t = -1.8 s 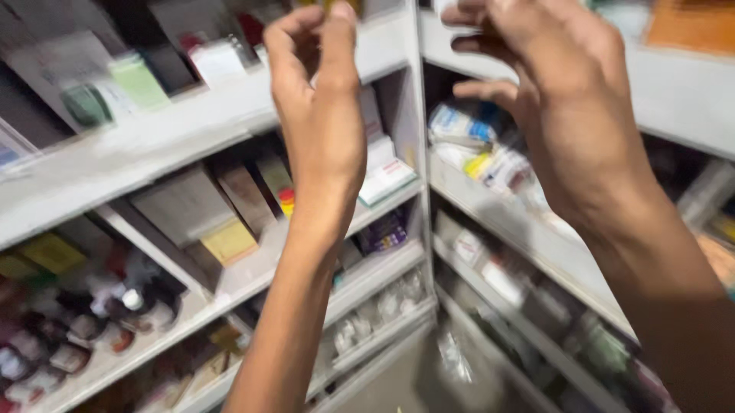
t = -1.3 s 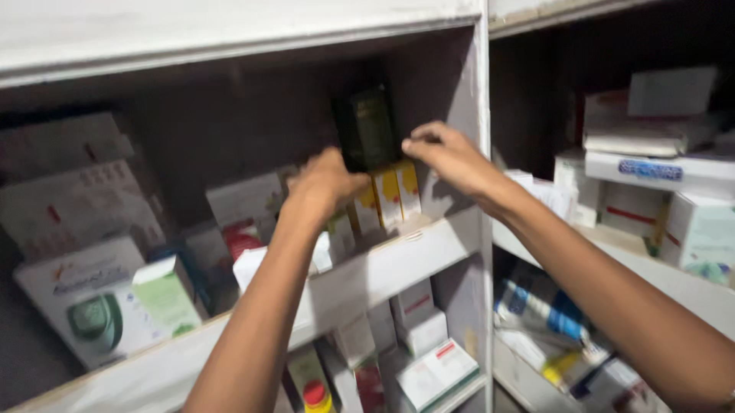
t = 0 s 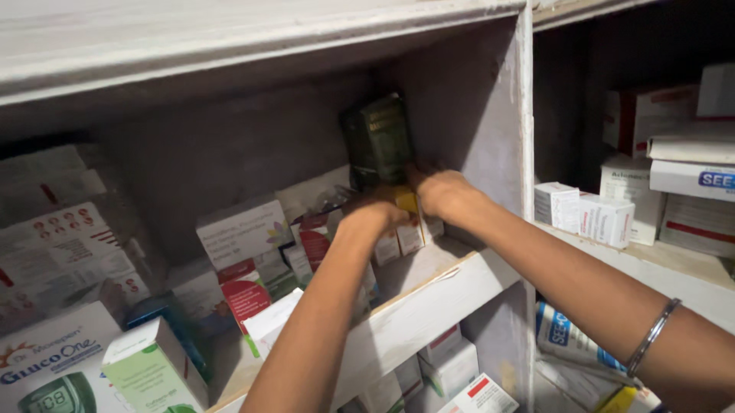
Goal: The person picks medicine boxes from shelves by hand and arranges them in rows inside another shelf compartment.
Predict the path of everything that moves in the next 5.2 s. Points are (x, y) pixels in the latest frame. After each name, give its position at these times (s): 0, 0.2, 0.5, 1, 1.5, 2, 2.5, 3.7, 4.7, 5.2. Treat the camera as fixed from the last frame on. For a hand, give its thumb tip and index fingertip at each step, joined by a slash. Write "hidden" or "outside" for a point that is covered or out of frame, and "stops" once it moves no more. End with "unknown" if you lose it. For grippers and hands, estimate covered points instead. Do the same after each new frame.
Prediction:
bunch of yellow and white syrup boxes: (404, 226) (406, 227) (409, 221) (467, 219) (468, 219) (480, 228) (558, 384) hidden hidden hidden
left hand: (419, 225)/(401, 215) (420, 230)/(398, 213) (428, 227)/(406, 187) (481, 262)/(442, 191) (482, 250)/(445, 190) (491, 252)/(433, 167) outside/(524, 364) unknown
right hand: (425, 215)/(410, 171) (425, 202)/(420, 186) (452, 200)/(447, 186) (501, 240)/(497, 179) (497, 260)/(491, 207) (504, 270)/(494, 222) outside/(580, 375) unknown

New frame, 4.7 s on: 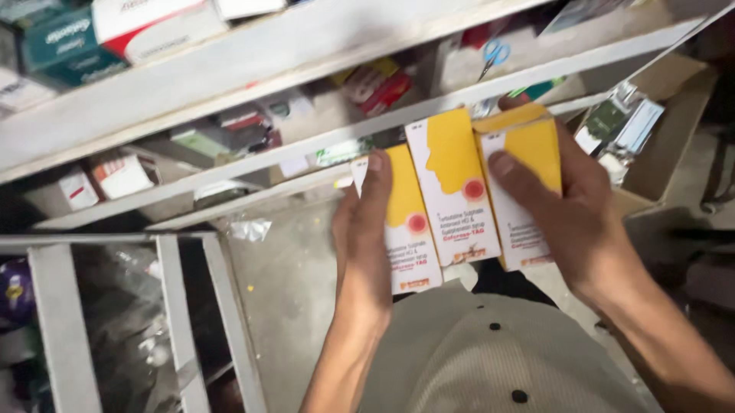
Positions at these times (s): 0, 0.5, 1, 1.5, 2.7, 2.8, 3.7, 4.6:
bunch of yellow and white syrup boxes: (457, 197) outside outside hidden hidden hidden hidden hidden
left hand: (375, 159)/(408, 163) outside/(694, 30) unknown
right hand: (502, 159)/(505, 111) outside outside unknown

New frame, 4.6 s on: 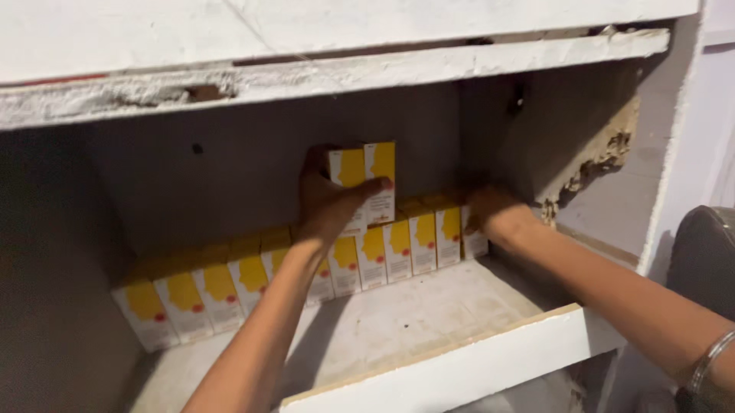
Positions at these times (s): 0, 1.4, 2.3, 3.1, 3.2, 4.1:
bunch of yellow and white syrup boxes: (364, 186) (195, 244) (184, 252) hidden hidden hidden
left hand: (391, 184)/(351, 152) (182, 210)/(164, 217) (178, 228)/(156, 190) outside unknown
right hand: (470, 239)/(473, 223) (180, 268)/(208, 211) (176, 274)/(195, 237) outside unknown

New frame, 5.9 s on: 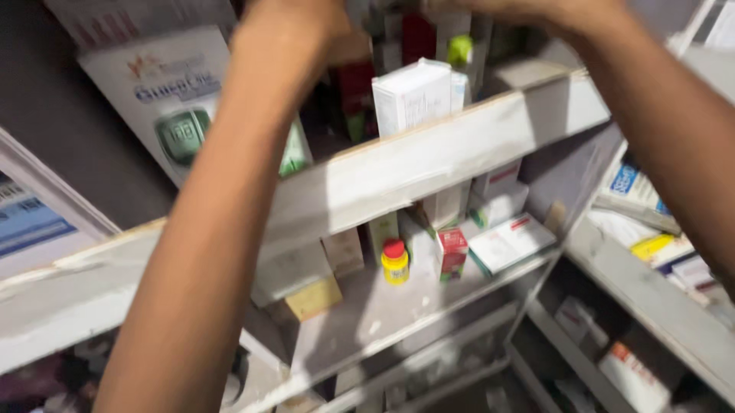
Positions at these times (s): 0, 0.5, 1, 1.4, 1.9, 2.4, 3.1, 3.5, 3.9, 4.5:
pair of red and green Cufzero boxes: (385, 46) (390, 61) (466, 199) (552, 355) outside outside hidden hidden hidden hidden
left hand: (368, 55)/(345, 35) (417, 78)/(394, 58) (501, 135)/(456, 131) (535, 325)/(513, 310) outside outside unknown
right hand: (442, 27)/(448, 28) (433, 62)/(435, 56) (494, 137)/(497, 135) (581, 346)/(573, 333) outside outside unknown

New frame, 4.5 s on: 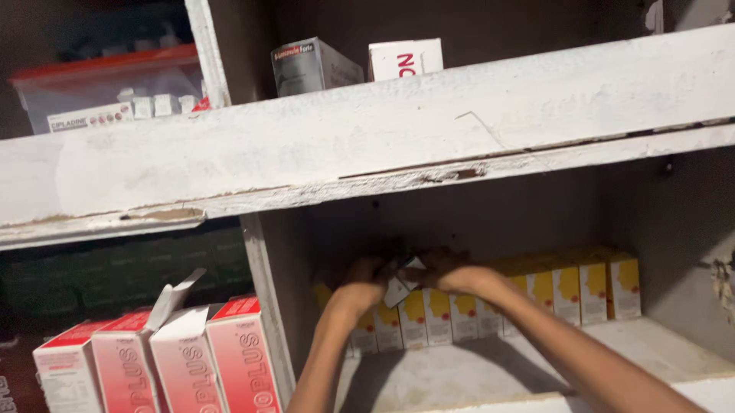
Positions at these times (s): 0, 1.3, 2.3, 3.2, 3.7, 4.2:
yellow and white syrup box: (624, 286) (624, 286) (627, 292) (654, 292) (561, 247) (469, 232)
yellow and white syrup box: (593, 290) (593, 290) (598, 289) (629, 278) (494, 262) (432, 242)
left hand: (397, 267)/(391, 265) (438, 314)/(437, 278) (599, 308)/(576, 255) (635, 308)/(619, 257) (490, 267)/(475, 228) (426, 232)/(415, 217)
right hand: (400, 278)/(402, 259) (489, 317)/(475, 268) (620, 302)/(573, 249) (665, 295)/(656, 273) (563, 246)/(533, 214) (471, 218)/(464, 219)

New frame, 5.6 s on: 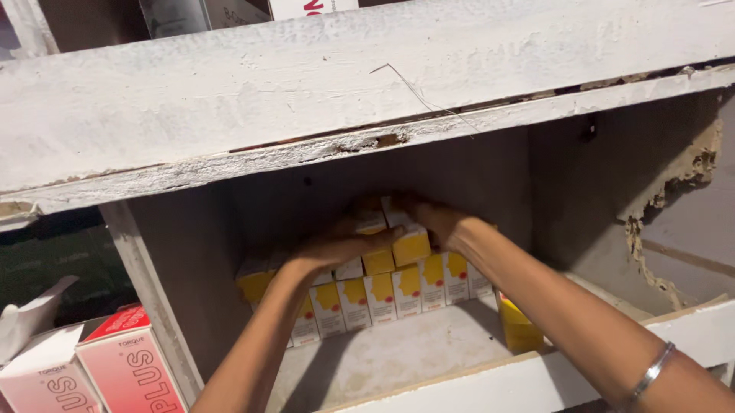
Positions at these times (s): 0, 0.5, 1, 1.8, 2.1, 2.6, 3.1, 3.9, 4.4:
yellow and white syrup box: (407, 233) (407, 234) (420, 300) (417, 310) (417, 310) (414, 304) (396, 258) hidden hidden
yellow and white syrup box: (372, 235) (371, 237) (375, 232) (373, 233) (302, 228) hidden hidden hidden hidden
left hand: (404, 242)/(391, 215) (385, 279)/(368, 206) (379, 267)/(368, 208) (381, 238)/(365, 202) (320, 239)/(295, 212) (278, 265)/(277, 237) (266, 263)/(260, 247) (252, 233)/(241, 227) (305, 233)/(284, 212)
right hand: (391, 199)/(386, 207) (394, 206)/(396, 205) (408, 294)/(415, 283) (404, 257)/(396, 223) (418, 266)/(433, 251) (406, 323)/(425, 299) (391, 264)/(407, 258) (287, 260)/(290, 234) (396, 230)/(394, 209)

